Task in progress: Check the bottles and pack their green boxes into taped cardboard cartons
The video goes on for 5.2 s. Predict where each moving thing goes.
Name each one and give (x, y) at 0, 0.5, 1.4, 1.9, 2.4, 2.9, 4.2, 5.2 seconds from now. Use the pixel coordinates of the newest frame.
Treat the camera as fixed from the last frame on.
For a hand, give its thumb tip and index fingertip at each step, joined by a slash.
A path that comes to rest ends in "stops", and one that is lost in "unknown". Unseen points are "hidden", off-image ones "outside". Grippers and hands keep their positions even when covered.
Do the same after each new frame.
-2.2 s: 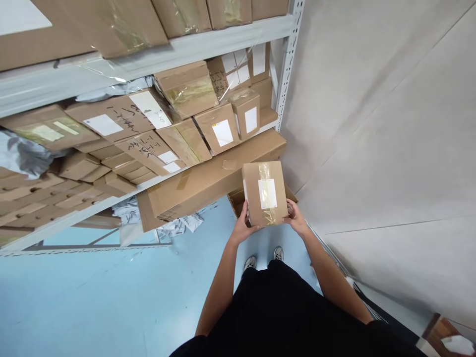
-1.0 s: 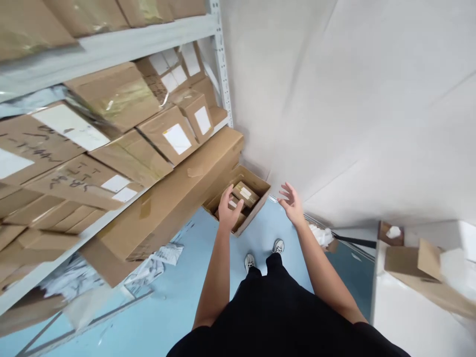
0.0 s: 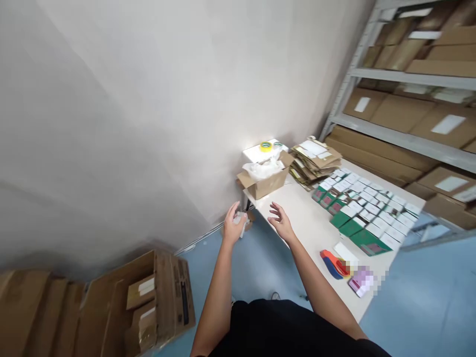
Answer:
orange and blue tape dispenser: (335, 265) (335, 265) (330, 259) (328, 263) (350, 235) (358, 227) (292, 163) (251, 154)
left hand: (245, 215)/(240, 202) (316, 200)/(315, 189) (327, 216)/(328, 212) (323, 221)/(323, 218) (365, 212)/(365, 211) (391, 208)/(383, 212) (271, 142)/(273, 136) (236, 141)/(237, 139)
right hand: (268, 218)/(271, 203) (336, 213)/(344, 204) (339, 258)/(341, 254) (329, 263)/(330, 262) (359, 239)/(358, 238) (370, 234)/(366, 231) (287, 161)/(289, 163) (252, 150)/(255, 146)

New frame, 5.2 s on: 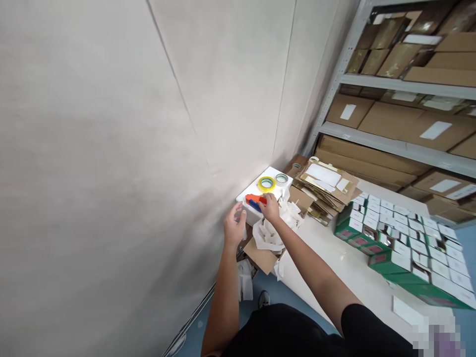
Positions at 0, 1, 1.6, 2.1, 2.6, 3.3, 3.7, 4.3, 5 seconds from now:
small green box with white lid: (390, 263) (390, 263) (389, 254) (375, 251) (369, 251) (355, 263) (345, 278) (341, 277) (346, 281)
left hand: (244, 210)/(243, 202) (377, 239)/(380, 231) (401, 260)/(400, 250) (385, 259)/(389, 252) (378, 259)/(384, 251) (359, 266)/(364, 259) (348, 274)/(351, 273) (345, 268)/(350, 270) (351, 278)/(357, 271)
right hand: (260, 201)/(262, 194) (395, 261)/(394, 253) (422, 267)/(420, 258) (404, 265)/(401, 254) (385, 266)/(384, 250) (368, 272)/(366, 260) (355, 287)/(360, 278) (350, 287)/(357, 275) (354, 297)/(364, 281)

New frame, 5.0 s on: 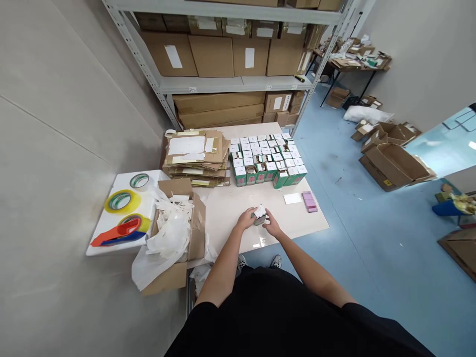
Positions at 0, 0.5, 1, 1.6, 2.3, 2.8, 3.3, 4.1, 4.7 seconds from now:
small green box with white lid: (260, 216) (259, 215) (260, 215) (258, 216) (261, 214) (262, 215) (262, 217) (272, 223) (272, 223)
cream bottle with silver cap: hidden hidden hidden (260, 212) (260, 212) (258, 212) (268, 193) (276, 198) (279, 191)
left hand: (256, 216)/(257, 207) (252, 206)/(252, 205) (256, 211)/(258, 206) (261, 222)/(257, 206) (262, 220)/(260, 206) unknown
right hand: (263, 225)/(265, 209) (263, 229)/(264, 211) (265, 222)/(265, 211) (263, 215)/(264, 212) (262, 216)/(264, 211) (257, 218)/(261, 212) (266, 187)/(273, 179) (278, 185)/(280, 177) (278, 202)/(280, 168)

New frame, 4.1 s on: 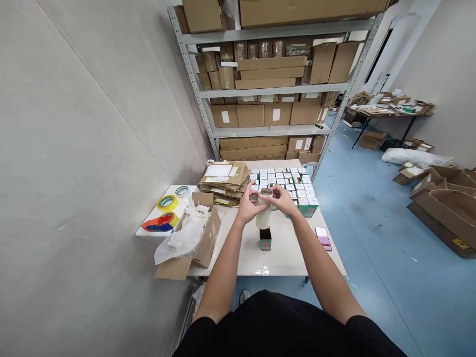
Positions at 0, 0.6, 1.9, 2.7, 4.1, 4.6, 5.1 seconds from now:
cream bottle with silver cap: (264, 208) (269, 204) (268, 196) (267, 196) (265, 215) (261, 223) (265, 229)
left hand: (269, 204)/(255, 180) (273, 198)/(254, 174) (270, 186)/(257, 170) (270, 189)/(255, 171) (266, 210)/(261, 196) (263, 220)/(258, 208) (267, 235)/(266, 224)
right hand: (265, 197)/(270, 193) (266, 213)/(275, 188) (265, 211)/(278, 187) (264, 212)/(280, 187) (271, 227)/(273, 213) (271, 234)/(271, 236) (273, 235)/(274, 238)

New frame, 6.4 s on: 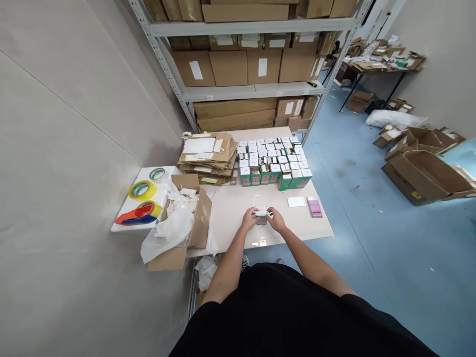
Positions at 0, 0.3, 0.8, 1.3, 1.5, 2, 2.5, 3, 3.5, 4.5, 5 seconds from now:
orange and blue tape dispenser: (138, 214) (138, 214) (138, 214) (138, 214) (138, 214) (138, 214) (138, 214) (138, 214) (144, 220) (205, 190) (271, 202)
small green box with white lid: (261, 215) (261, 215) (260, 213) (237, 197) (234, 197) stops
left hand: (258, 219)/(259, 211) (257, 217)/(260, 211) (255, 220)/(258, 210) (236, 204)/(236, 193) (234, 206)/(233, 194) (234, 199)/(232, 188) (251, 208)/(248, 197) (203, 211)/(194, 199) (127, 247)/(112, 238) (156, 217)/(146, 209) (234, 200)/(230, 195)
right hand: (267, 216)/(266, 212) (267, 216)/(265, 214) (266, 219)/(264, 213) (245, 203)/(240, 197) (242, 205)/(237, 197) (253, 199)/(251, 188) (268, 207)/(265, 195) (219, 208)/(215, 196) (147, 225)/(140, 211) (206, 200)/(206, 196) (273, 209)/(274, 207)

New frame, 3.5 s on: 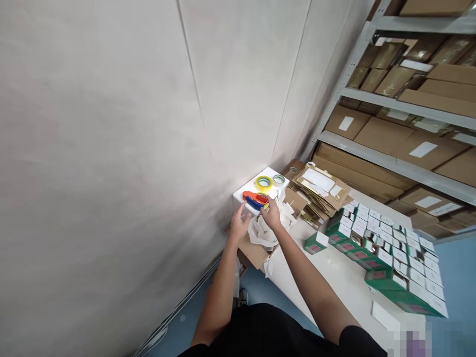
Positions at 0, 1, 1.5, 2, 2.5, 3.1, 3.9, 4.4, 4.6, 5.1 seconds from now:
orange and blue tape dispenser: (256, 201) (315, 218) (366, 287) (388, 348) (390, 354) stops
flattened carton with large white label: (321, 183) (321, 183) (321, 183) (321, 183) (321, 183) (321, 183) (314, 180) (316, 179) (320, 179) (344, 176)
left hand: (250, 214)/(246, 201) (285, 213)/(279, 201) (349, 256)/(341, 244) (373, 280)/(362, 264) (380, 273)/(371, 258) (332, 208)/(330, 199) (303, 178)/(299, 174) (304, 176)/(303, 175) (310, 177)/(308, 175) (336, 179)/(328, 176)
right hand: (262, 209)/(264, 196) (315, 229)/(316, 225) (367, 298)/(367, 296) outside/(382, 351) (405, 308)/(405, 298) (347, 222)/(347, 213) (317, 195)/(316, 189) (320, 192)/(319, 189) (323, 194)/(323, 191) (361, 200)/(360, 195)

